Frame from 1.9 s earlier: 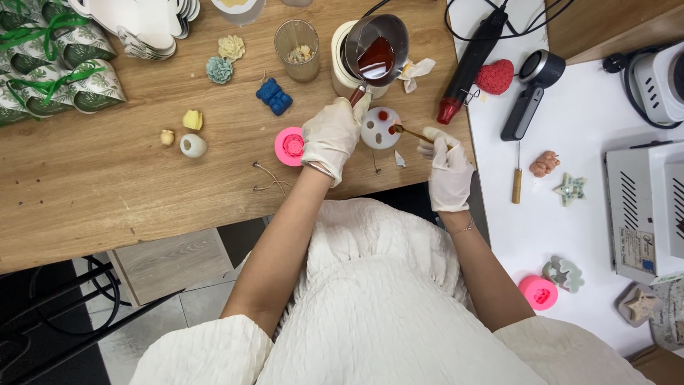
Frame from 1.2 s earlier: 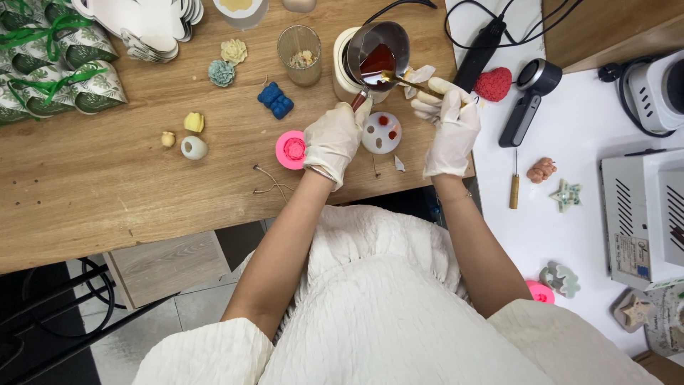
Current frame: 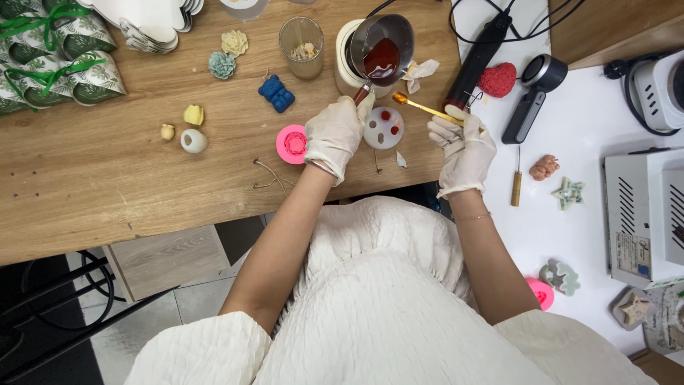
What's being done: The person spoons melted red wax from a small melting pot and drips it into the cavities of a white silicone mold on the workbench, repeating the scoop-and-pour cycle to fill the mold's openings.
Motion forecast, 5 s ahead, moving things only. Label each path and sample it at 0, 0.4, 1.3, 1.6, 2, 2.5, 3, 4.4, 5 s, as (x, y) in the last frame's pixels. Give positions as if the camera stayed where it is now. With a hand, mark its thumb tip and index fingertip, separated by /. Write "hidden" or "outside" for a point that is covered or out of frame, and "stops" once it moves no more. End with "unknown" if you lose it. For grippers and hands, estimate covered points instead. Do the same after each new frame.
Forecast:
small gold spoon: (431, 110) (429, 138) (423, 79) (419, 79) (424, 82) (434, 133) (424, 140) (420, 78) (436, 128)
right hand: (474, 113)/(453, 110) (464, 135)/(445, 135) (458, 79)/(441, 77) (448, 76)/(431, 74) (463, 84)/(443, 79) (472, 133)/(453, 131) (447, 143)/(434, 138) (458, 77)/(439, 74) (474, 126)/(453, 125)

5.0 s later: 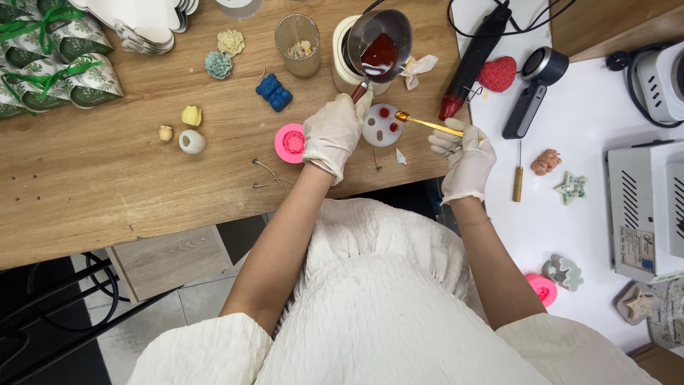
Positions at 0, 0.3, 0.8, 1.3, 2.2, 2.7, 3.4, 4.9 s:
small gold spoon: (435, 126) (430, 134) (421, 136) (433, 74) (428, 78) (433, 130) (422, 137) (421, 71)
right hand: (474, 124)/(453, 123) (462, 131)/(445, 130) (430, 145)/(427, 136) (473, 75)/(455, 71) (471, 78)/(449, 75) (471, 129)/(451, 127) (434, 144)/(430, 135) (455, 70)/(438, 67)

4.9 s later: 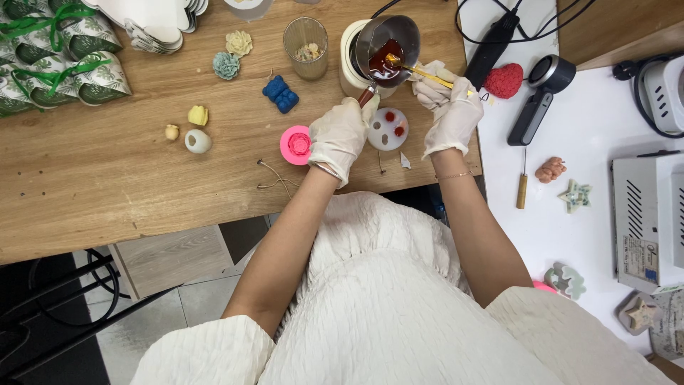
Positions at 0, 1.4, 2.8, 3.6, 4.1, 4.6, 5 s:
small gold spoon: (427, 75) (404, 151) (432, 81) (422, 145) (403, 154) (440, 80) (423, 78)
right hand: (461, 75)/(444, 71) (412, 161)/(410, 152) (472, 83)/(450, 78) (455, 142)/(436, 141) (406, 164)/(404, 154) (475, 77)/(460, 75) (454, 73)/(440, 73)

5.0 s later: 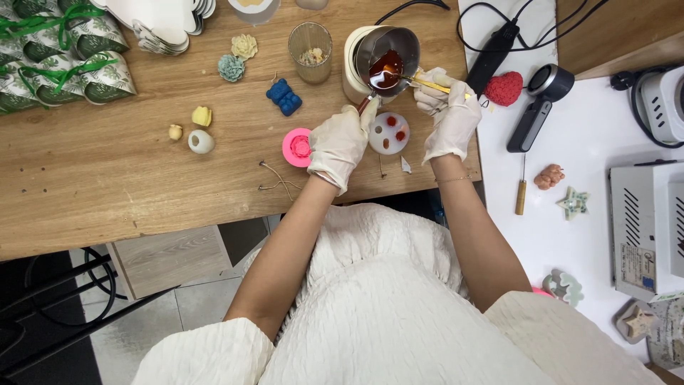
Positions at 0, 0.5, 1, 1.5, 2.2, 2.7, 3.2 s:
small gold spoon: (425, 83) (435, 100) (418, 151) (400, 158) (429, 80) (429, 87) (423, 149)
right hand: (456, 80)/(443, 79) (477, 103)/(455, 99) (449, 149)/(434, 148) (401, 174)/(398, 158) (461, 76)/(446, 76) (468, 88)/(446, 84) (458, 147)/(440, 145)

